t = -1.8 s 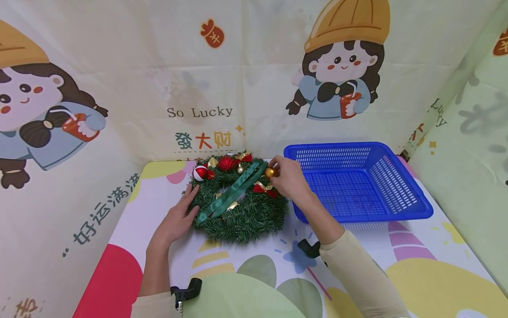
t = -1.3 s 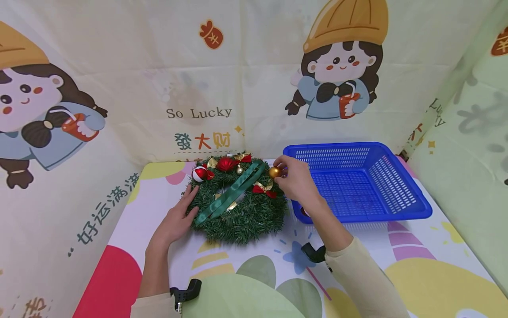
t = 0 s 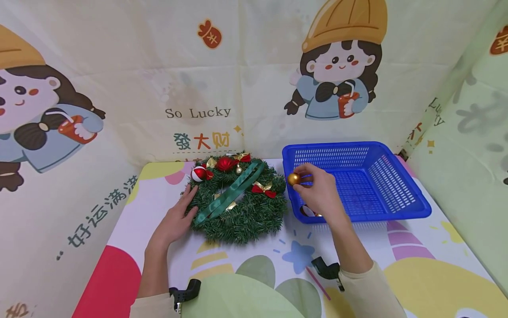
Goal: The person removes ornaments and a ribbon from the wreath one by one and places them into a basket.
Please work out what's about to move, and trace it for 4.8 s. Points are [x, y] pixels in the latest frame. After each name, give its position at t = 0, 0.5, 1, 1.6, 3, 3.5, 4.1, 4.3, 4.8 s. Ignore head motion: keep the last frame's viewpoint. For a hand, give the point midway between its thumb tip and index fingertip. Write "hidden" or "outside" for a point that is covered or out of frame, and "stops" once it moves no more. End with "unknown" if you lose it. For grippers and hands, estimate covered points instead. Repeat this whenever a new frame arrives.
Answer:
orange-gold ball ornament: [294, 178] [302, 183] [305, 189] [303, 194] [302, 199] stops
right hand: [294, 180] [303, 185] [306, 191] [304, 195] [303, 200] [303, 199] [302, 197] stops

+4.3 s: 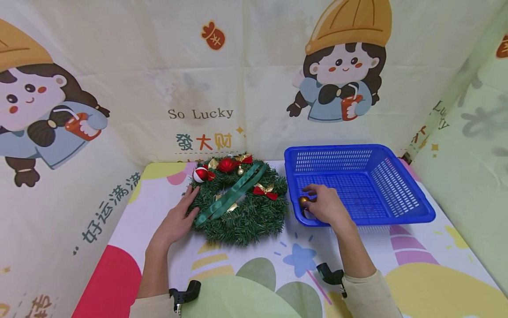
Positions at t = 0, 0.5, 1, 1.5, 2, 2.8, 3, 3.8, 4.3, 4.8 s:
right hand: [304, 199] [304, 196] [303, 194] [305, 187] [300, 181] [266, 172] [259, 171] [243, 167] [235, 168] [237, 168]

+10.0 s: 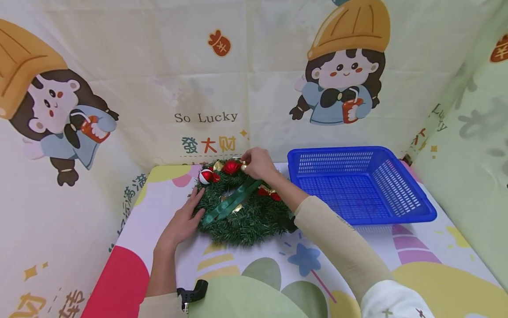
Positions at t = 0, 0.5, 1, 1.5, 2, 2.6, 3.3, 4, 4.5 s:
small pale gold ball ornament: [244, 167] [244, 166] [244, 164] [246, 166] [256, 174] [271, 180] [285, 182] [304, 188] [313, 191]
right hand: [240, 165] [241, 164] [241, 163] [242, 165] [253, 173] [271, 179] [285, 182] [305, 188] [314, 192]

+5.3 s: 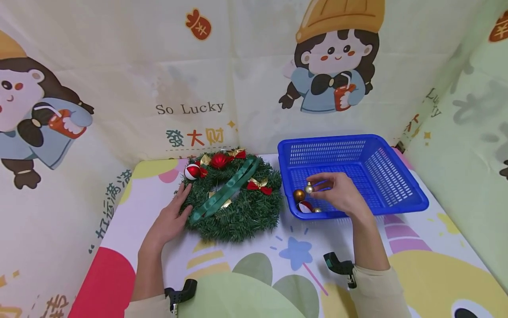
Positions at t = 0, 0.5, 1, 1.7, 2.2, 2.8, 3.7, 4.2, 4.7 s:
small pale gold ball ornament: [309, 189] [311, 191] [312, 195] [312, 197] [311, 199] [309, 199] [315, 202] stops
right hand: [309, 189] [311, 191] [312, 194] [311, 198] [311, 200] [312, 200] [312, 194] [308, 184] [290, 178]

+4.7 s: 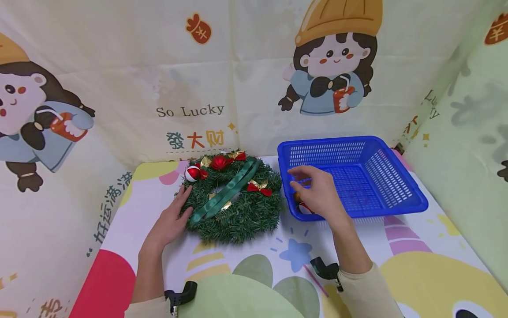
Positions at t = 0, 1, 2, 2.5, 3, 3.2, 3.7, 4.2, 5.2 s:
right hand: [290, 179] [232, 169] [219, 162] [216, 161] [215, 161] [215, 162] [215, 163] [216, 161] [216, 158]

